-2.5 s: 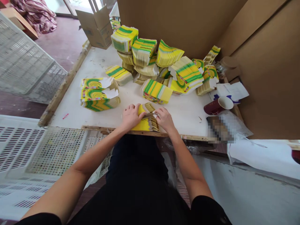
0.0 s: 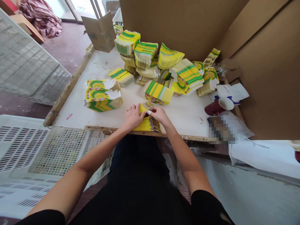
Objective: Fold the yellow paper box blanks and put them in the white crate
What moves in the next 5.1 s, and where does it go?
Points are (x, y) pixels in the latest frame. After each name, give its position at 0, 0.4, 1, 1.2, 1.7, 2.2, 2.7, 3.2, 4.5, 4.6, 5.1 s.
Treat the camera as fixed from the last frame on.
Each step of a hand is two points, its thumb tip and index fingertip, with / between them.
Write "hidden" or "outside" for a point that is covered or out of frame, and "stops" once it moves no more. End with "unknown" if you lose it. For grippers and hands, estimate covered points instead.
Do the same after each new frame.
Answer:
right hand: (146, 112)/(147, 113) (149, 113)/(147, 112) (155, 120)/(151, 121) (154, 120)/(150, 121) (156, 113)/(151, 112) (149, 109)/(149, 111) (147, 111)/(145, 112) (153, 122)/(150, 123) (151, 109)/(149, 110) (150, 109)/(150, 110) (144, 112)/(143, 112)

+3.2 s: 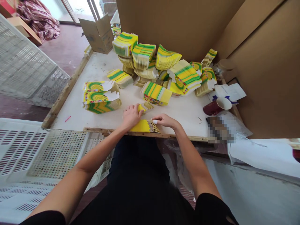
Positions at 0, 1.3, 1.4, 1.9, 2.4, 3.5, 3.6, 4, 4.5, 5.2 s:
right hand: (152, 123)/(150, 124) (150, 110)/(149, 111) (150, 110)/(149, 111) (144, 113)/(142, 113) (155, 119)/(150, 121) (151, 111)/(149, 110) (150, 111)/(149, 111) (146, 111)/(145, 114) (142, 113)/(141, 113) (150, 110)/(145, 109)

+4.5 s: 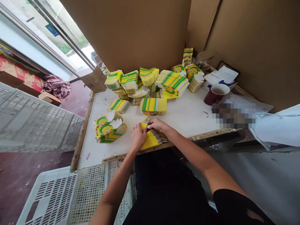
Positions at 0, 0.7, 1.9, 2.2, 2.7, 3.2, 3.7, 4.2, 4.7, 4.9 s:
right hand: (147, 128)/(145, 129) (152, 123)/(148, 124) (153, 126)/(148, 125) (153, 127)/(149, 126) (153, 123)/(151, 124) (148, 122)/(150, 121) (145, 129)/(146, 130) (157, 128)/(153, 130) (155, 121)/(150, 121) (156, 122)/(151, 122)

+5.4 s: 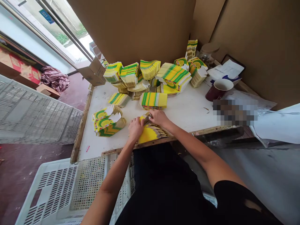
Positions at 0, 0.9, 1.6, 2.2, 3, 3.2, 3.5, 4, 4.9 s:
right hand: (150, 117)/(150, 114) (152, 118)/(148, 117) (156, 117)/(155, 113) (158, 115)/(157, 113) (157, 115)/(159, 112) (157, 116)/(160, 113) (158, 117)/(161, 114) (160, 115)/(162, 112) (160, 115)/(160, 110)

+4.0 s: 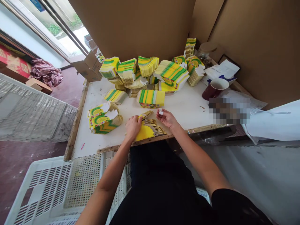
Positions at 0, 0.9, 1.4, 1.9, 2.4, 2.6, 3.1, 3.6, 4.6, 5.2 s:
right hand: (157, 113)/(159, 109) (157, 113)/(157, 108) (156, 113)/(158, 109) (157, 112)/(158, 109) (157, 113)/(158, 110) (157, 113)/(158, 111) (156, 114)/(157, 111) (158, 113)/(158, 110) (154, 115)/(148, 111) (151, 113)/(147, 116)

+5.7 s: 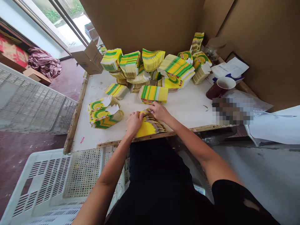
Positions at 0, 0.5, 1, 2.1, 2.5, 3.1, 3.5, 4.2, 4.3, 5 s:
right hand: (153, 111)/(149, 112) (149, 110)/(147, 109) (146, 109)/(147, 108) (151, 112)/(146, 110) (151, 112)/(146, 110) (150, 112)/(146, 109) (152, 113)/(146, 108) (151, 111)/(151, 112) (151, 110)/(152, 113) (153, 111)/(152, 112)

